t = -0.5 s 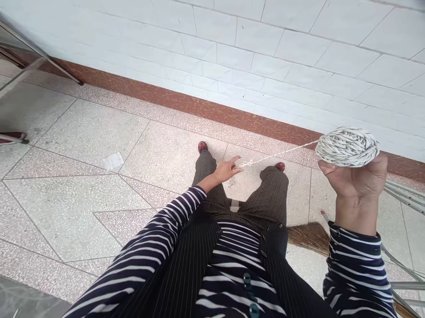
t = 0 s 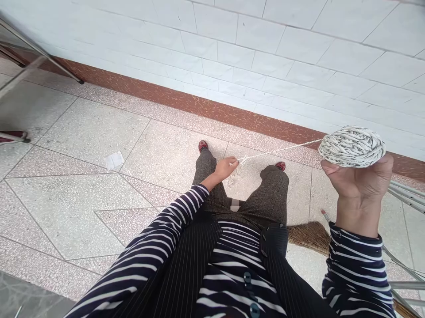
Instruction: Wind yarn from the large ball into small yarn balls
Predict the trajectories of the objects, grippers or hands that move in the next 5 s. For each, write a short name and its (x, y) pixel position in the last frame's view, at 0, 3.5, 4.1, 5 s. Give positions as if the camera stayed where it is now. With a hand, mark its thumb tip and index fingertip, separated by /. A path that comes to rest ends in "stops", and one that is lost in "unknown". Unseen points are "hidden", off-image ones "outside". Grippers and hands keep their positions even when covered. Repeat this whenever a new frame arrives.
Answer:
white speckled yarn ball: (352, 147) outside outside (343, 97)
left hand: (238, 162)/(237, 168) (254, 165)/(256, 164) (270, 160)/(271, 165) (268, 142)/(270, 128)
right hand: (378, 154)/(370, 141) outside unknown

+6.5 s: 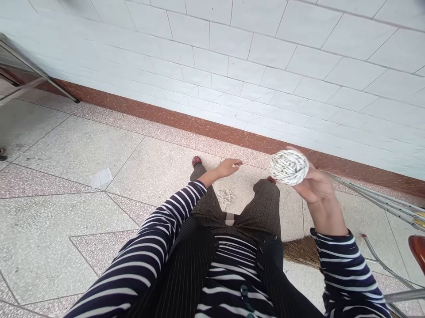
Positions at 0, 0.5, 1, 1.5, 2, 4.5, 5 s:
white speckled yarn ball: (288, 166) (274, 174) (287, 152) (265, 167) (274, 182) hidden (408, 64)
left hand: (240, 168)/(243, 166) (253, 170)/(253, 176) (246, 175)/(246, 181) (248, 177)/(242, 186) (252, 170)/(251, 175) (230, 185)/(231, 189) (235, 189)/(239, 189)
right hand: (296, 176)/(287, 149) (283, 178)/(277, 161) (288, 156)/(294, 144) (261, 174)/(263, 160) (281, 189)/(273, 160) unknown

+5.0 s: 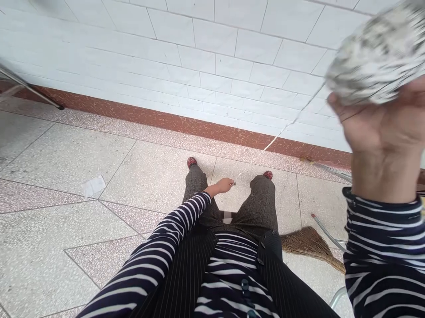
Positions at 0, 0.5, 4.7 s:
white speckled yarn ball: (380, 57) (306, 105) hidden
left hand: (232, 187)/(235, 187) (265, 157)/(265, 156) (236, 159)/(239, 160)
right hand: (363, 94)/(409, 18) (316, 120)/(329, 90) unknown

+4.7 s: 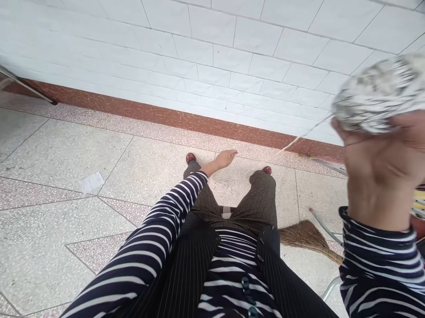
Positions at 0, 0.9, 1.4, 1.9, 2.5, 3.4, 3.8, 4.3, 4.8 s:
white speckled yarn ball: hidden (327, 137) (358, 157) (363, 164) (370, 172) (326, 167) (273, 153) (282, 150) (274, 148)
left hand: (235, 155)/(237, 155) (237, 170)/(236, 177) (224, 171)/(223, 175) (220, 160)/(219, 165) (233, 96)/(235, 106) (233, 134)/(236, 136) (266, 162)/(269, 156) (253, 160)/(253, 167) (248, 179)/(243, 186)

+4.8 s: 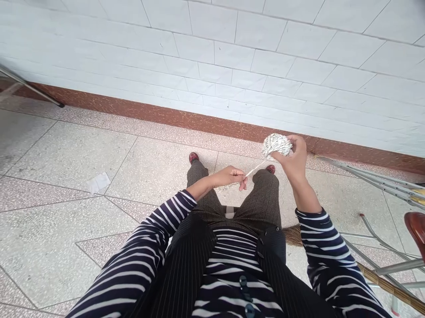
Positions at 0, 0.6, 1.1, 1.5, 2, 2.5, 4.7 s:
white speckled yarn ball: (277, 147) (250, 181) (246, 189) (256, 190) (276, 189) (275, 182) (308, 134)
left hand: (250, 179)/(246, 186) (245, 171)/(239, 178) (246, 177)/(242, 182) (242, 172)/(241, 174) (236, 171)/(235, 175) (238, 173)/(240, 176) (231, 169)/(235, 162)
right hand: (269, 154)/(281, 141) (251, 185)/(249, 171) (248, 188)/(247, 179) (260, 192)/(256, 180) (286, 191)/(274, 170) (288, 187)/(277, 161) (340, 137)/(316, 107)

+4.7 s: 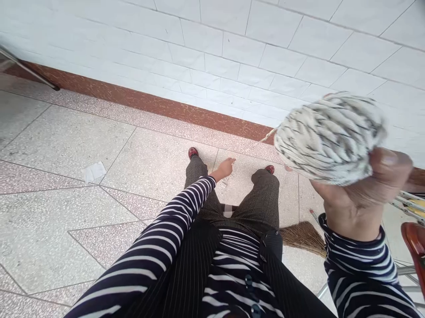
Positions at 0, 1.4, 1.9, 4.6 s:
white speckled yarn ball: (330, 139) (372, 129) (329, 136) hidden
left hand: (231, 167)/(235, 161) (222, 172)/(226, 168) (232, 177)/(233, 173) (226, 168)/(229, 163)
right hand: (372, 145)/(340, 111) (410, 140)/outside (363, 144)/(379, 111) unknown

